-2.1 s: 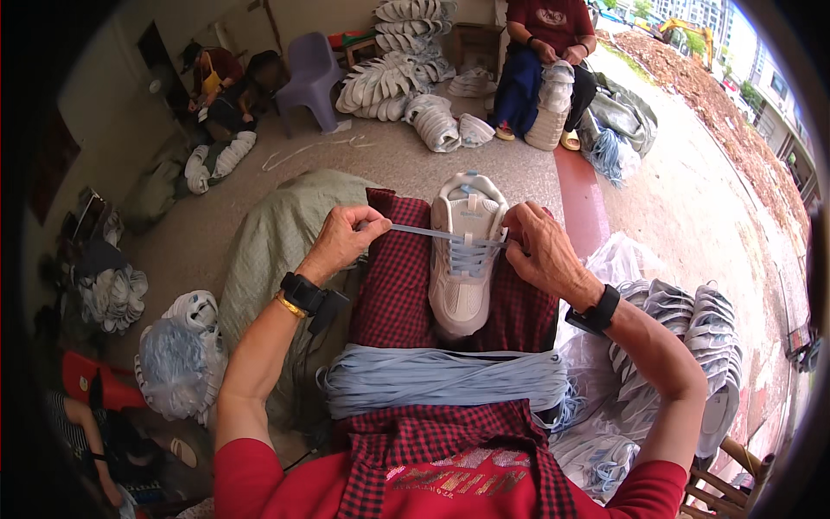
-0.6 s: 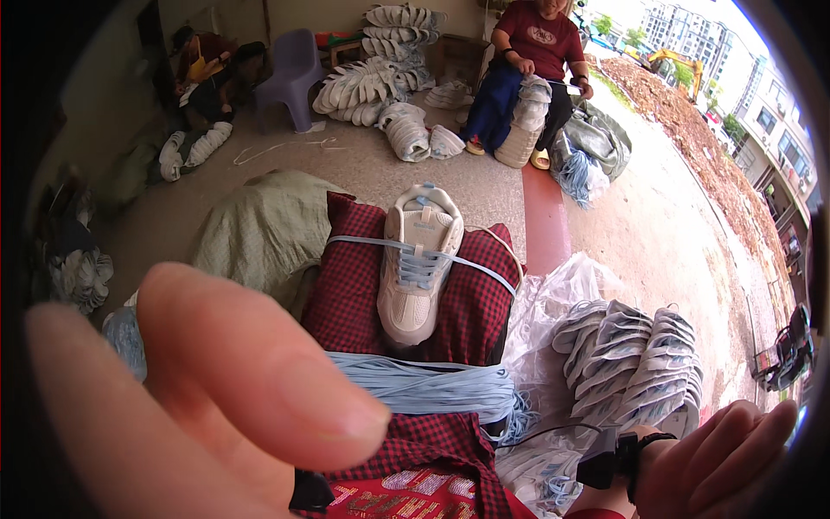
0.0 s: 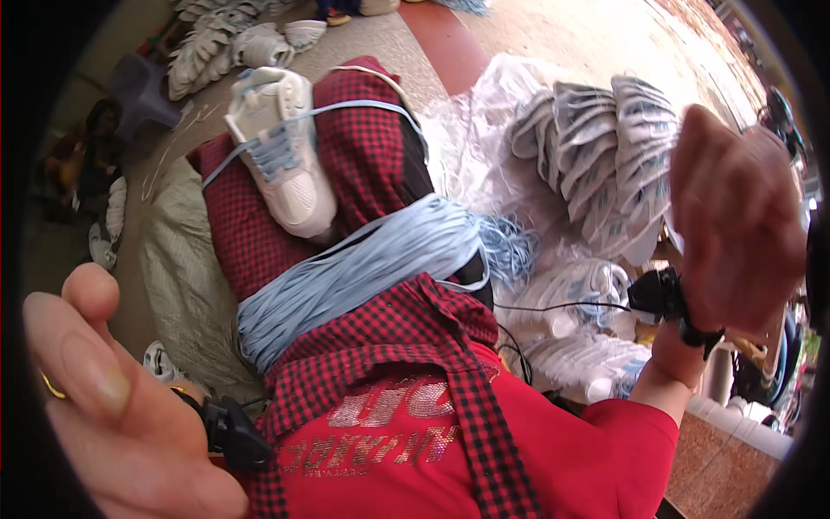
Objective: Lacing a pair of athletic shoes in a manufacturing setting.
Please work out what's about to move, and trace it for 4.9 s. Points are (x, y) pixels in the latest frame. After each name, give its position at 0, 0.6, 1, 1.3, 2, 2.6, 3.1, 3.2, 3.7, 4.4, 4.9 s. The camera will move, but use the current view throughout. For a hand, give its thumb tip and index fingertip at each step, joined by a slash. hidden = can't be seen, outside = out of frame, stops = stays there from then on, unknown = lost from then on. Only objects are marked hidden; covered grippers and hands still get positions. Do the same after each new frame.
black cable with clip: hidden (489, 359) (486, 373) (488, 286) (593, 154) outside outside outside outside outside (547, 274)
left hand: (126, 492)/(130, 430) (423, 231)/(424, 186) (427, 245)/(413, 228) (461, 244)/(447, 217) (503, 198)/(468, 238) (395, 140)/(422, 141) (316, 333)/(339, 290) (289, 319)/(309, 258) (263, 285)/(286, 259) (453, 173)/(462, 179) (420, 176)/(427, 165)
right hand: (677, 287)/(670, 285) (494, 316)/(502, 325) (459, 311)/(470, 328) (490, 281)/(487, 285) (529, 345)/(526, 331) (544, 229)/(536, 212) (560, 200)/(552, 193) (567, 204)/(558, 194) (564, 212)/(557, 197) (507, 280)/(497, 247) (558, 290)/(549, 300)

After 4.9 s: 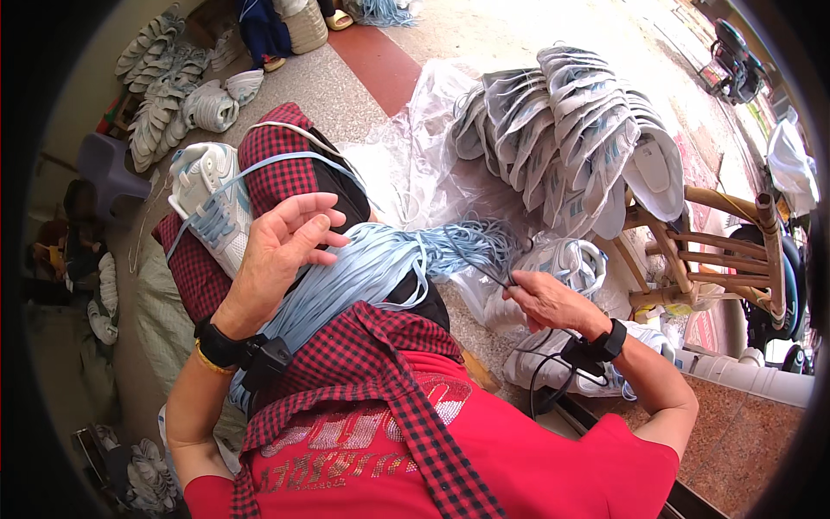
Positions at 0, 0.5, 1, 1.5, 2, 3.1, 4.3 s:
white sneaker with blue trim: (214, 208) (214, 208) (214, 208) (214, 208) (214, 208) (214, 208) (222, 224)
light blue shoelace: (211, 210) (211, 210) (231, 203) (250, 195) (226, 206) (252, 199) (257, 196)
black cable with clip: (499, 270) (478, 282) hidden hidden hidden hidden hidden
left hand: (325, 215)/(337, 201) (317, 249)/(326, 225) (163, 252)/(161, 236) (201, 227)/(191, 217) (109, 341)/(105, 332) (197, 216)/(198, 206) (203, 222)/(208, 215)
right hand: (513, 284)/(509, 296) (508, 322)/(510, 326) (462, 235)/(465, 234) (266, 165)/(251, 160) (438, 15)/(433, 16) (246, 174)/(250, 169) (250, 177)/(230, 176)

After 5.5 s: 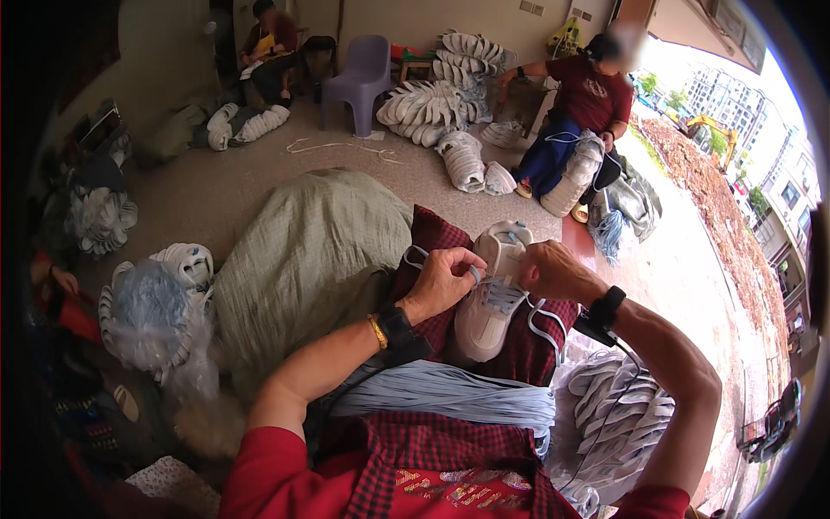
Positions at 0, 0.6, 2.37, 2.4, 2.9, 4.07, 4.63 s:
left hand: (479, 270)/(480, 268) (482, 266)/(484, 264) (512, 292)/(509, 265) (513, 292)/(510, 265) (514, 277)/(516, 260) (436, 245)/(437, 235) (476, 287)/(481, 251)
right hand: (527, 284)/(533, 278) (518, 257)/(515, 254) (527, 287)/(530, 262) (527, 287)/(530, 262) (535, 282)/(528, 260) (563, 300)/(560, 295) (526, 287)/(523, 283)

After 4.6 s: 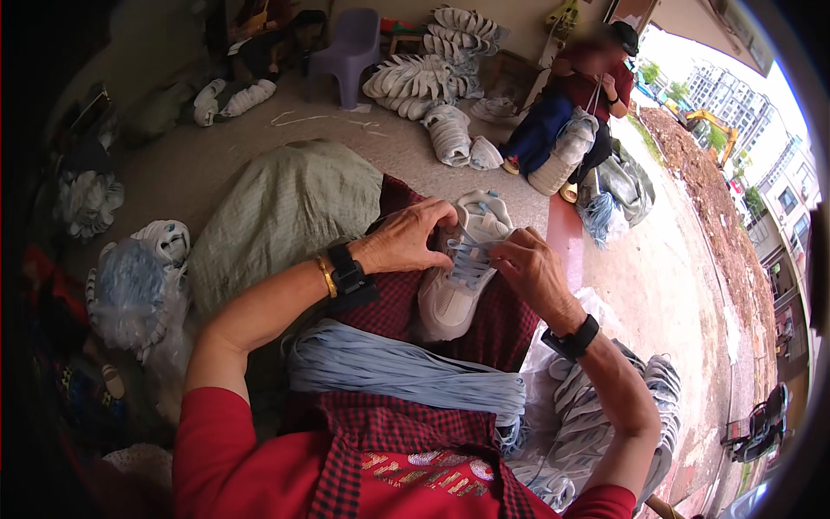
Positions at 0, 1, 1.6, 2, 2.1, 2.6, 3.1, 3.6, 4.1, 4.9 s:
left hand: (446, 261)/(452, 223) (449, 263)/(454, 222) (441, 245)/(452, 218) (420, 190)/(409, 198) (412, 190)/(400, 197) (442, 251)/(447, 243) (447, 239)/(452, 228) (443, 231)/(456, 217) (409, 203)/(419, 195) (374, 185)/(381, 179)
right hand: (500, 263)/(497, 259) (493, 286)/(495, 282) (510, 266)/(506, 247) (510, 265)/(503, 243) (507, 263)/(503, 242) (505, 254)/(503, 246) (493, 250)/(499, 253) (532, 249)/(537, 252) (534, 268)/(538, 266) (541, 270)/(538, 266)

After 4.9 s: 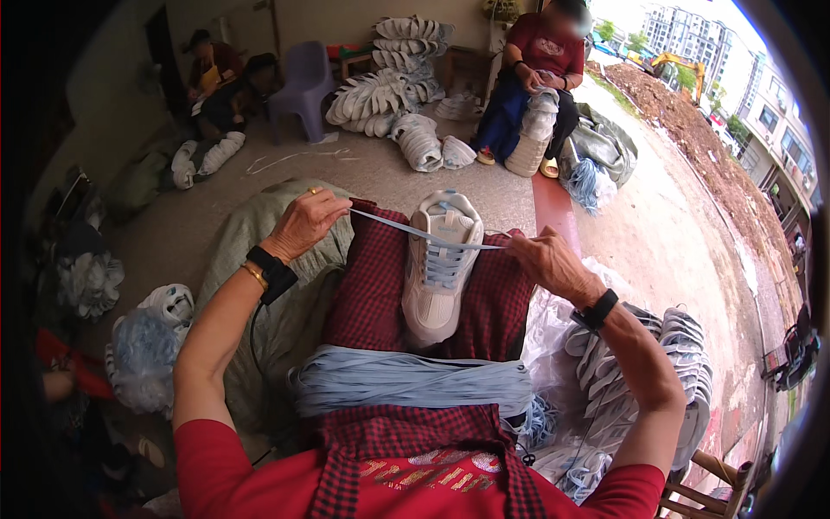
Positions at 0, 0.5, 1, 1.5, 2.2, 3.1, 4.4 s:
left hand: (340, 210)/(345, 203) (204, 191)/(206, 182) (329, 196)/(344, 182) (417, 233)/(428, 225) (416, 230)/(423, 225) (416, 237)/(424, 234) (457, 217)/(449, 217)
right hand: (521, 252)/(517, 250) (683, 252)/(683, 254) (511, 244)/(510, 244) (479, 247)/(481, 245) (480, 249)/(478, 238) (484, 253)/(474, 241) (503, 126)/(490, 145)

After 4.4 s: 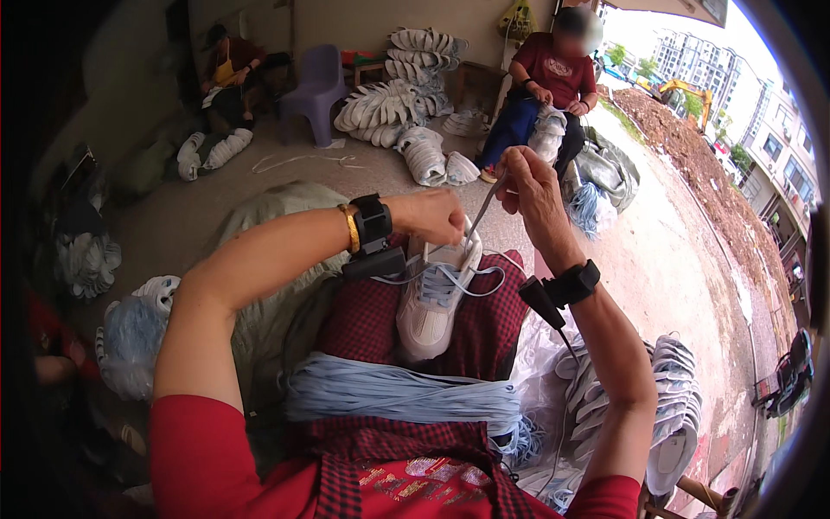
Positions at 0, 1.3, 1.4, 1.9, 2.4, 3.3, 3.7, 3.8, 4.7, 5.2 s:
left hand: (460, 234)/(452, 234) (343, 212)/(358, 222) (327, 197)/(346, 204) (344, 235)/(346, 245) (393, 240)/(400, 232) (301, 204)/(304, 196) (377, 197)/(386, 193) (416, 203)/(425, 201) (458, 254)/(465, 253) (461, 253)/(469, 252)
right hand: (515, 148)/(500, 167) (600, 253)/(584, 262) (599, 261)/(582, 275) (502, 274)/(501, 259) (528, 265)/(527, 258) (608, 270)/(605, 264) (581, 253)/(576, 238) (541, 255)/(538, 245) (485, 260)/(490, 261) (492, 261)/(499, 259)

